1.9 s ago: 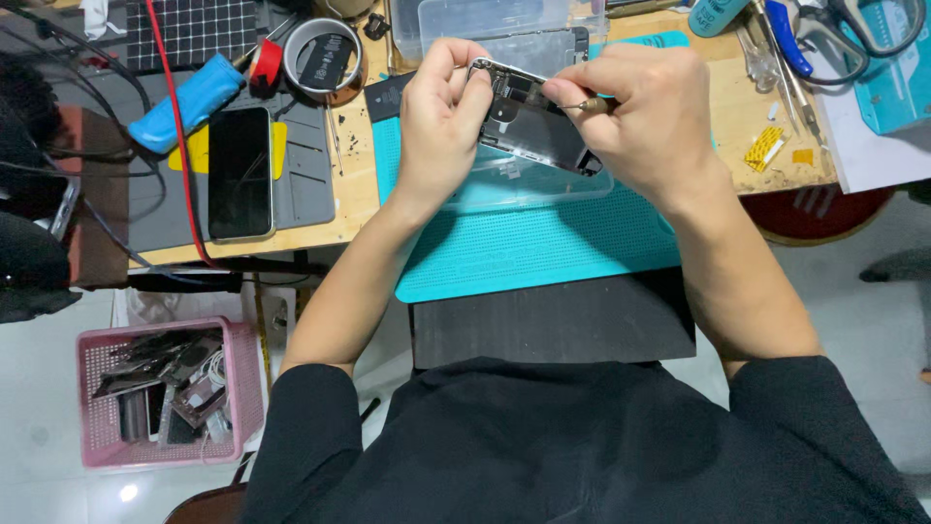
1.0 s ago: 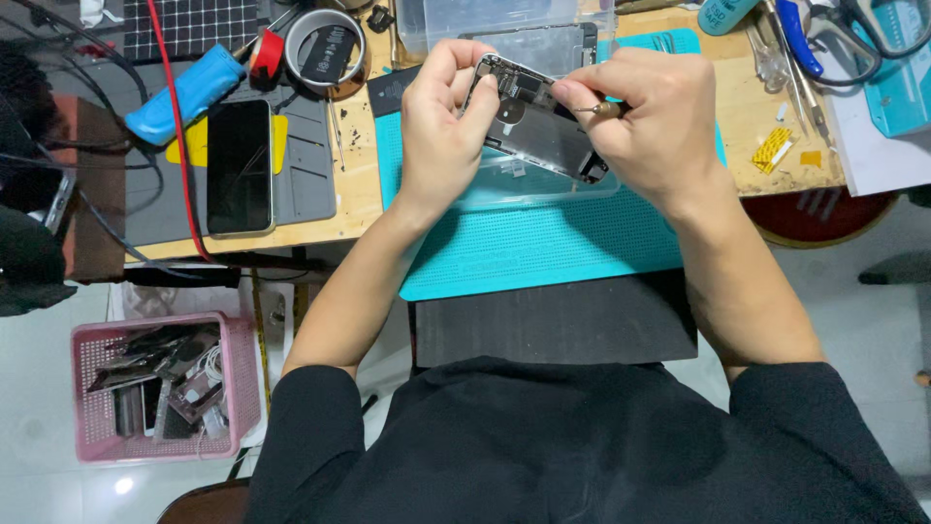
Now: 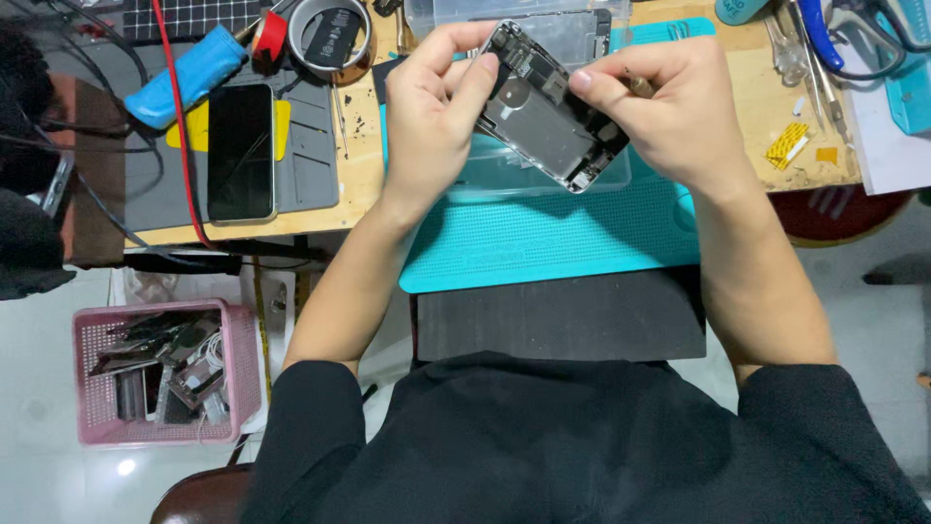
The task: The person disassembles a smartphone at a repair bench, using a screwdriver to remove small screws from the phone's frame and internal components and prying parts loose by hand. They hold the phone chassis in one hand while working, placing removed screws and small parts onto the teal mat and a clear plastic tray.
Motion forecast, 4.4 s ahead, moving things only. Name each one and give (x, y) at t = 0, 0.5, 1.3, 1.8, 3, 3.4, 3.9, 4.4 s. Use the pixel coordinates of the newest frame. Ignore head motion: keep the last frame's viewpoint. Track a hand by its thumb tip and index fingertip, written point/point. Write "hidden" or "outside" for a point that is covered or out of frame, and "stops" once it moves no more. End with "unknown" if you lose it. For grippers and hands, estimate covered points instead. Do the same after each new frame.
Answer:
opened smartphone chassis: (553, 108) (400, 61) (410, 65) (432, 66) (557, 98) (539, 86) (554, 56) (548, 48)
gold precision screwdriver: (637, 84) (608, 80) (608, 113) (600, 117) (617, 37) (593, 55) (584, 74) (562, 89)
left hand: (492, 61)/(503, 33) (333, 50)/(340, 18) (361, 60)/(358, 12) (373, 61)/(379, 16) (516, 107)/(520, 33) (525, 111)/(513, 39) (531, 123)/(520, 29) (529, 119)/(517, 33)
right hand: (580, 77)/(581, 81) (590, 97)/(595, 84) (598, 133)/(594, 123) (592, 126)/(601, 116) (552, 70)/(553, 46) (529, 78)/(539, 71) (525, 86)/(534, 80) (522, 93)/(521, 80)

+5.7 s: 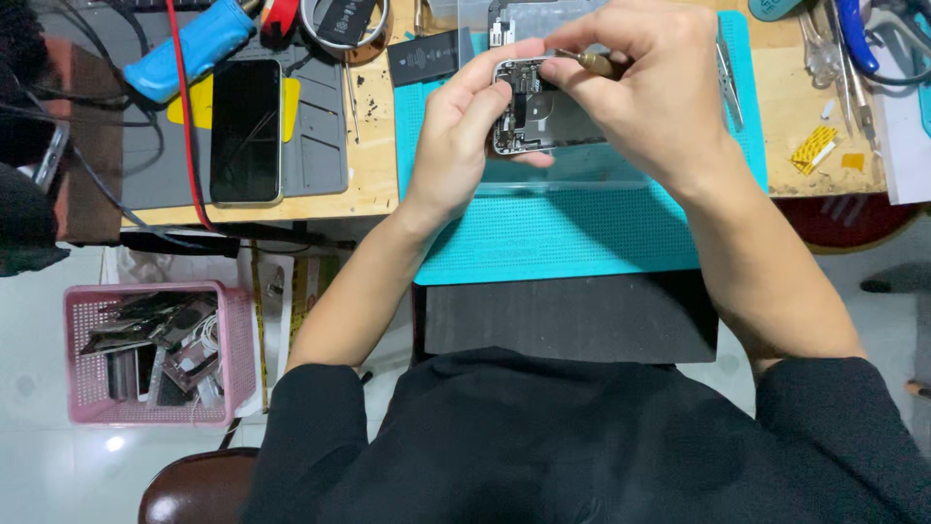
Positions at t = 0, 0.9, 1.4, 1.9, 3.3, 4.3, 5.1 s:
opened smartphone chassis: (553, 108) (553, 111) (554, 112) (552, 115) (536, 40) (548, 40) (583, 114)
gold precision screwdriver: (598, 63) (599, 64) (600, 65) (596, 67) (655, 63) (676, 55) (652, 60)
left hand: (502, 84)/(539, 44) (502, 83)/(539, 49) (499, 86)/(538, 51) (503, 85)/(539, 52) (456, 5)/outside (467, 9)/outside (531, 73)/(575, 38)
right hand: (558, 62)/(561, 49) (556, 65)/(568, 53) (556, 65)/(564, 57) (556, 71)/(561, 52) (622, 84)/(641, 56) (640, 77)/(654, 52) (606, 68)/(616, 52)

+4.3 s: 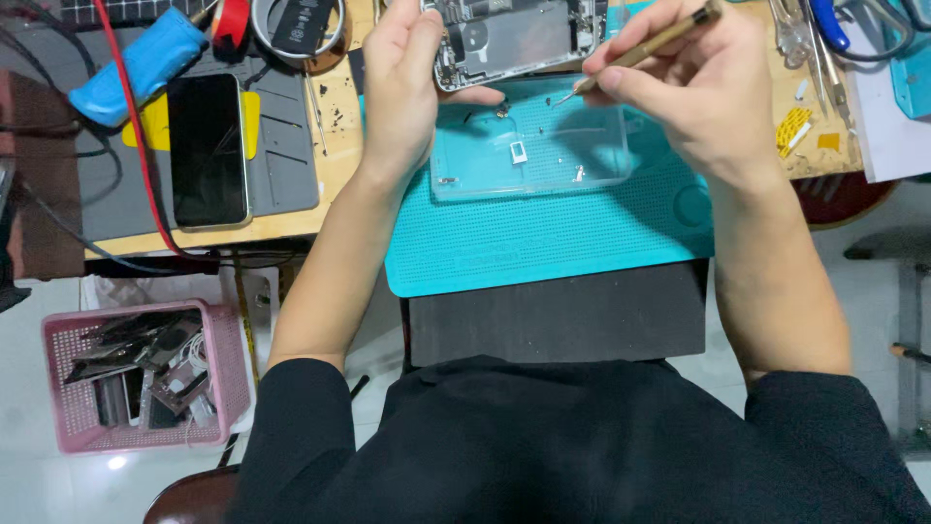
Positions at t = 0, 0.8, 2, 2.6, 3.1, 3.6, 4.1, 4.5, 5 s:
opened smartphone chassis: (516, 36) (556, 113) (554, 114) (545, 109) (543, 56) (536, 51) stops
gold precision screwdriver: (647, 48) (621, 58) (620, 66) (604, 88) (585, 80) (590, 88) (556, 81) (516, 78) (509, 80)
left hand: (430, 9)/outside (500, 74)/(543, 35) (503, 76)/(543, 39) (507, 82)/(537, 35) (492, 72)/(510, 14) (486, 72)/(495, 12) (476, 72)/(490, 12) (481, 75)/(498, 17) (487, 78)/(505, 18)
right hand: (612, 72)/(625, 46) (575, 68)/(584, 51) (577, 79)/(579, 69) (551, 87)/(559, 72) (540, 87)/(602, 73) (536, 78)/(570, 73) (536, 89)/(553, 77) (560, 86)/(534, 92) (533, 81)/(542, 60)

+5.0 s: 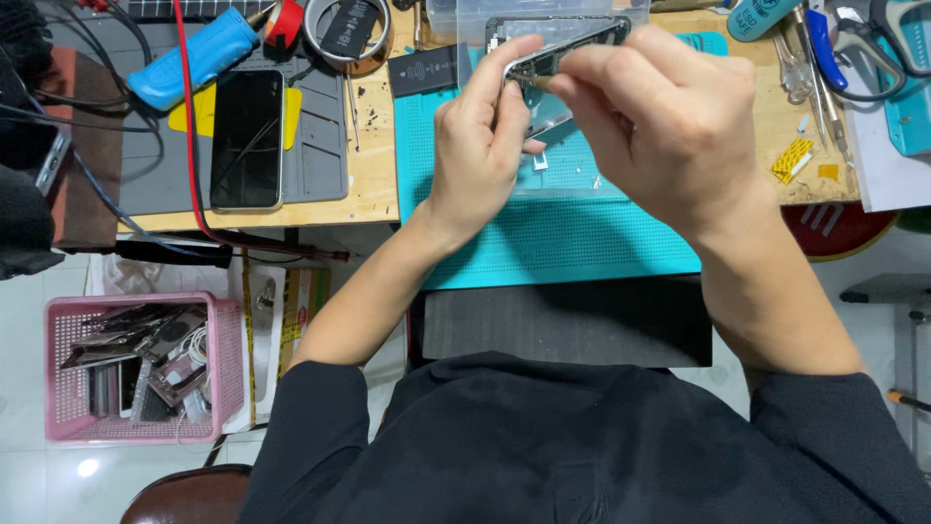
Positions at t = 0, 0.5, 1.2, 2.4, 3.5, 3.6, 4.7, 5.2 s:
opened smartphone chassis: (560, 61) (547, 60) (558, 64) (485, 53) (479, 68) (479, 68) (529, 68) (530, 61)
gold precision screwdriver: (544, 82) (552, 79) (546, 79) hidden (623, 99) (622, 99) (682, 52) (677, 68)
left hand: (519, 84)/(539, 31) (499, 83)/(519, 31) (511, 89)/(530, 39) (421, 42)/(442, 1) (475, 89)/(466, 30) (473, 87)/(462, 26) (529, 123)/(549, 88) (546, 130)/(547, 101)
right hand: (565, 85)/(576, 65) (551, 83)/(564, 49) (549, 84)/(561, 68) (717, 44)/(695, 42) (600, 123)/(601, 119) (601, 122)/(600, 119) (654, 72)/(659, 43) (643, 90)/(656, 57)

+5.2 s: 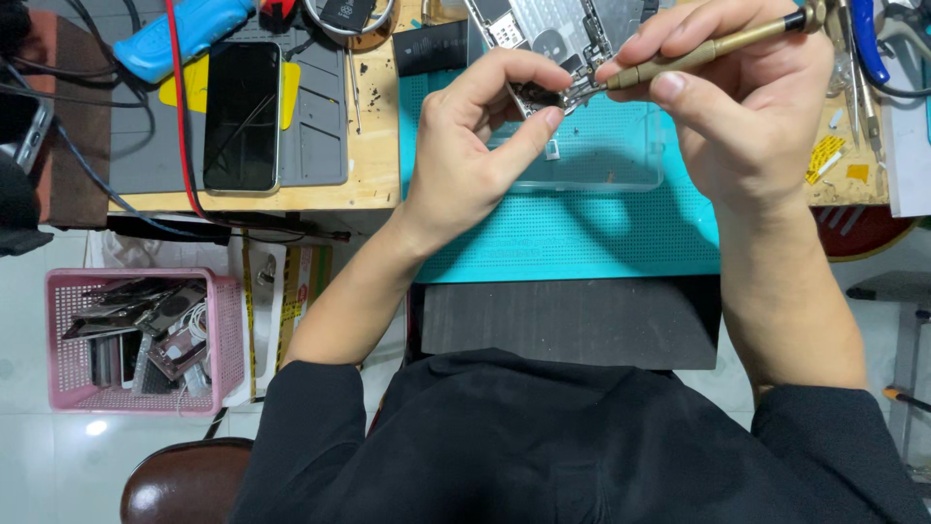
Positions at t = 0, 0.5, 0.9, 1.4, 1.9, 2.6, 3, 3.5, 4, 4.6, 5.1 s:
opened smartphone chassis: (541, 41) (547, 54) (556, 55) (561, 52) (495, 50) (491, 61) (482, 62) (483, 56) (482, 58) (474, 57) (463, 58)
gold precision screwdriver: (701, 55) (696, 67) (693, 68) (688, 66) (631, 79) (613, 83) (630, 91) (601, 86) (567, 71) (578, 62) (564, 86)
small dark metal phone component: (535, 107) (535, 107) (535, 107) (535, 107) (535, 107) (535, 107) (535, 107) (535, 107) (533, 108) (567, 111) (567, 111)
left hand: (555, 117)/(557, 86) (545, 120)/(536, 44) (543, 113)/(542, 43) (550, 108)/(549, 37) (496, 68)/(488, 17) (496, 79)/(495, 36) (486, 74)/(495, 44) (484, 67)/(495, 42) (485, 69)/(496, 44) (478, 67)/(492, 50) (466, 69)/(474, 40)
right hand: (662, 79)/(679, 42) (654, 85)/(671, 58) (650, 85)/(668, 58) (648, 84)/(665, 58) (645, 65)/(632, 70) (637, 80)/(639, 82) (642, 69)/(638, 79) (582, 66)/(569, 87) (564, 94)/(573, 101) (571, 76)/(556, 98) (554, 96)/(554, 125)

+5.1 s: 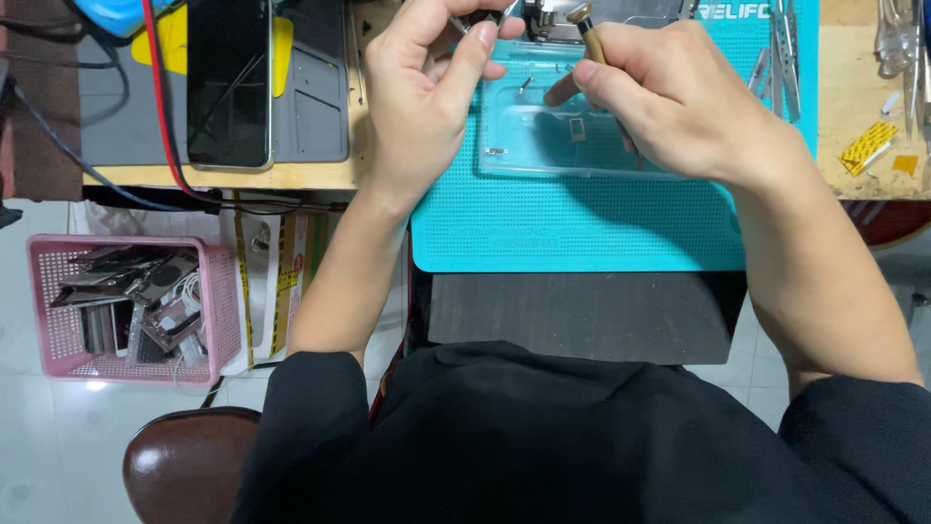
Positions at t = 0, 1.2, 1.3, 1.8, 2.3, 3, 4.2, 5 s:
opened smartphone chassis: (484, 17) (458, 7) (456, 6) (540, 3) (574, 2) (586, 13) (587, 17) (572, 21)
gold precision screwdriver: (596, 55) (545, 72) (547, 70) (742, 1) (733, 44) (724, 57) (724, 68) (668, 69)
left hand: (487, 31)/outside (462, 23)/outside (460, 24)/outside (532, 69)/outside (550, 78)/outside (559, 79)/outside (560, 80)/outside (567, 87)/(576, 2)
right hand: (585, 67)/(581, 100) (524, 85)/(519, 85) (531, 81)/(524, 79) (712, 28)/(713, 15) (700, 51)/(708, 20) (696, 62)/(700, 47) (693, 72)/(702, 54) (618, 79)/(662, 27)

